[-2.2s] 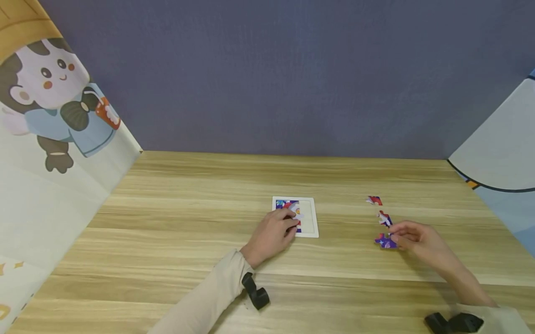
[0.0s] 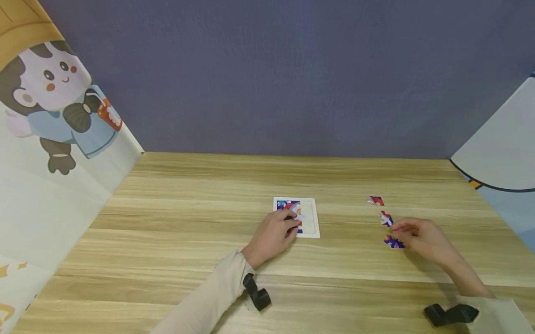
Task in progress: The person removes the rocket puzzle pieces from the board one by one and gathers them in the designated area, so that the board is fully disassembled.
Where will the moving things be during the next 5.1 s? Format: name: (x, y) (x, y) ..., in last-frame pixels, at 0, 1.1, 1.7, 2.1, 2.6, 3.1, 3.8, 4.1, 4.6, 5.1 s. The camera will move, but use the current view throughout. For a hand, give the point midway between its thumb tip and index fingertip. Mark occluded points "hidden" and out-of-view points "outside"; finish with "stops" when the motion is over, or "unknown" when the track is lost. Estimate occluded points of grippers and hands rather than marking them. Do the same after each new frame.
right hand: (397, 234) (362, 226) (346, 220) (333, 216) (320, 211) (312, 209) (304, 207) (302, 207) stops

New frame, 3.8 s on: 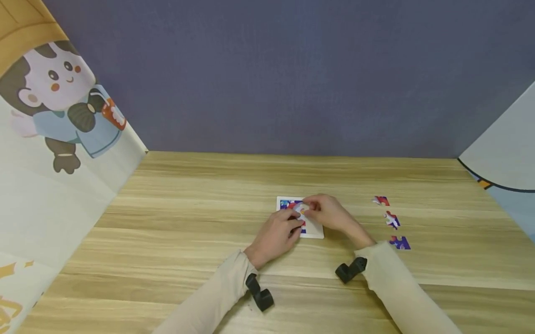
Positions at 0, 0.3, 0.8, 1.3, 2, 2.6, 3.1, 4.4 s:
left hand: (305, 227) (306, 227) (305, 227) (305, 227) (303, 224) (293, 214) unknown

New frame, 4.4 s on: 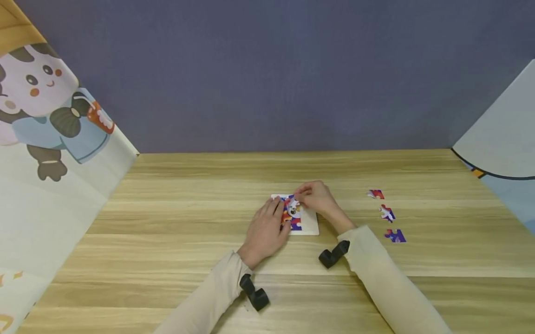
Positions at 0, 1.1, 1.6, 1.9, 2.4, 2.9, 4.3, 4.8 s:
white and purple edge puzzle piece: (293, 201) (326, 193) (341, 190) (348, 189) (350, 193) stops
right hand: (298, 196) (333, 189) (349, 185) (355, 183) (358, 186) (356, 189) (366, 184) (356, 190)

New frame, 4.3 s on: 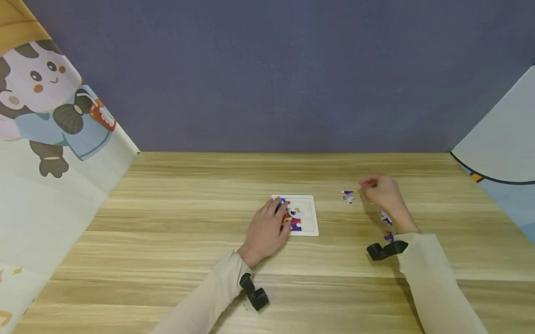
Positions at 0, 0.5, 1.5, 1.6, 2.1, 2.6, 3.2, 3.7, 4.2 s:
right hand: (366, 186) (357, 192) (326, 202) (323, 203) (311, 205) (304, 211) stops

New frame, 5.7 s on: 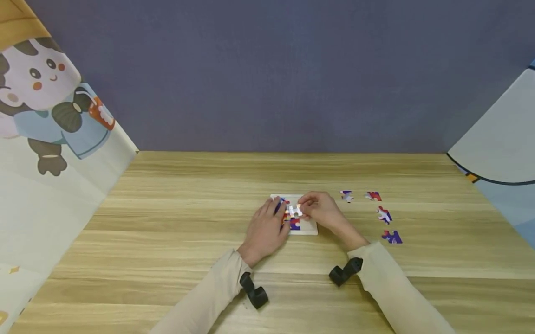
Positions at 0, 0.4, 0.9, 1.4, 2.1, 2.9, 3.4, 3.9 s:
white rocket window puzzle piece: (294, 211) (298, 211) (310, 211) (318, 209) (330, 209) (334, 208) (341, 206) (344, 205)
right hand: (303, 208) (306, 207) (319, 207) (327, 206) (339, 205) (344, 204) (351, 202) (354, 202)

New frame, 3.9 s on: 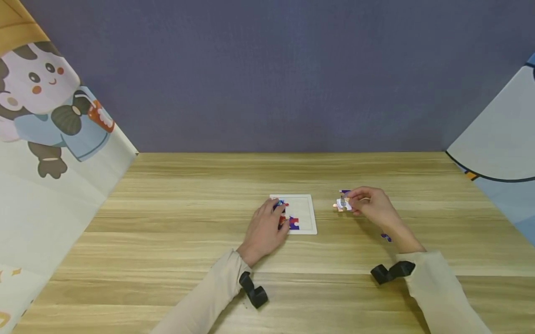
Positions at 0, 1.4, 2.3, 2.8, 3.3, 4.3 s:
white rocket window puzzle piece: (343, 204) (356, 210) (352, 215) stops
right hand: (353, 201) (365, 207) (362, 213) (362, 212) (350, 211) (334, 216)

